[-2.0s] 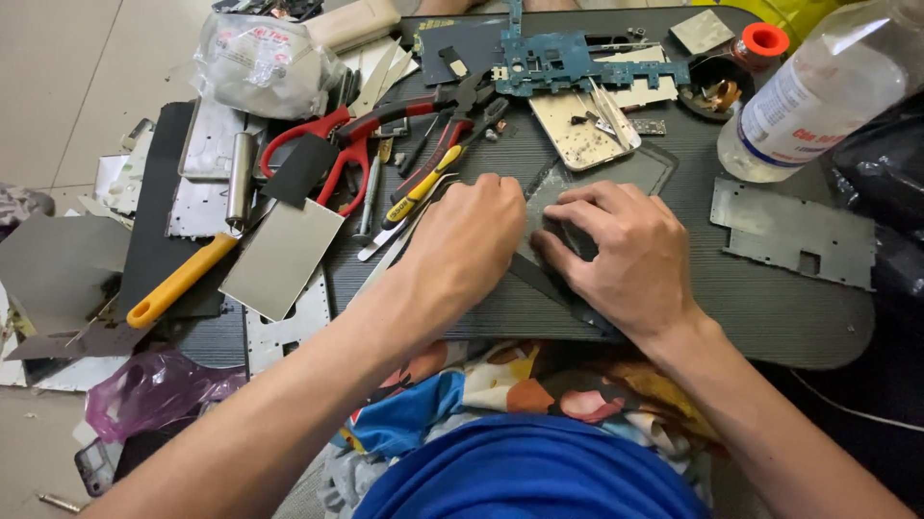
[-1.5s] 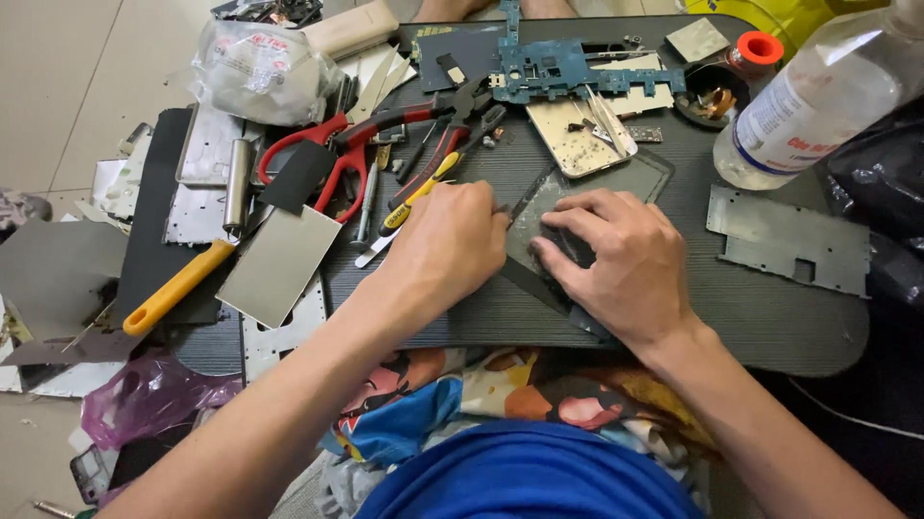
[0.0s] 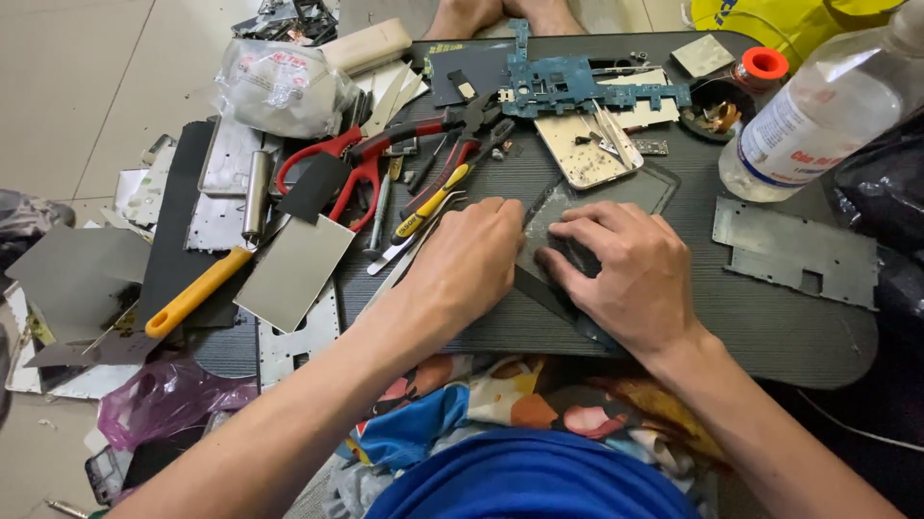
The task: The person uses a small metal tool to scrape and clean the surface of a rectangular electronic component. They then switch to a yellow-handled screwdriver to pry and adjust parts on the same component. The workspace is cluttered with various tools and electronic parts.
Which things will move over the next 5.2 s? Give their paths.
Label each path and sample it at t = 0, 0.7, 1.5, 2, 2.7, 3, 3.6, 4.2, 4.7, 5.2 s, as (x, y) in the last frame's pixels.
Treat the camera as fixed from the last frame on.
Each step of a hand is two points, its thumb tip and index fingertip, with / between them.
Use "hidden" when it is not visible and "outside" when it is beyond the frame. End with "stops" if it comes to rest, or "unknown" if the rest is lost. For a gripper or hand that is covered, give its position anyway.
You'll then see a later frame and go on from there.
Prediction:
small metal scraper blade: hidden (520, 226) (497, 207) (498, 224) (506, 229) (512, 228) (512, 228) (513, 226) (512, 226) (503, 229)
left hand: (512, 243)/(504, 234) (498, 231)/(494, 263) (481, 222)/(484, 218) (489, 233)/(479, 244) (492, 234)/(484, 239) (496, 233)/(487, 237) (499, 234)/(490, 241) (498, 234)/(491, 238) (498, 231)/(491, 236) (487, 235)/(485, 236)

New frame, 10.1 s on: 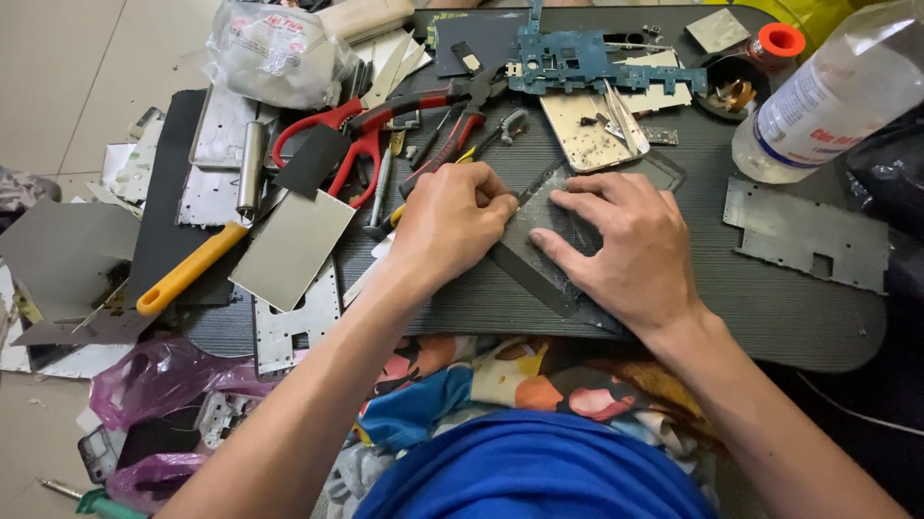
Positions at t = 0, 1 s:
small metal scraper blade: (515, 199) (503, 177)
left hand: (503, 204)/(500, 210) (495, 186)/(490, 196)
right hand: (543, 235)/(555, 197) (533, 213)/(529, 202)

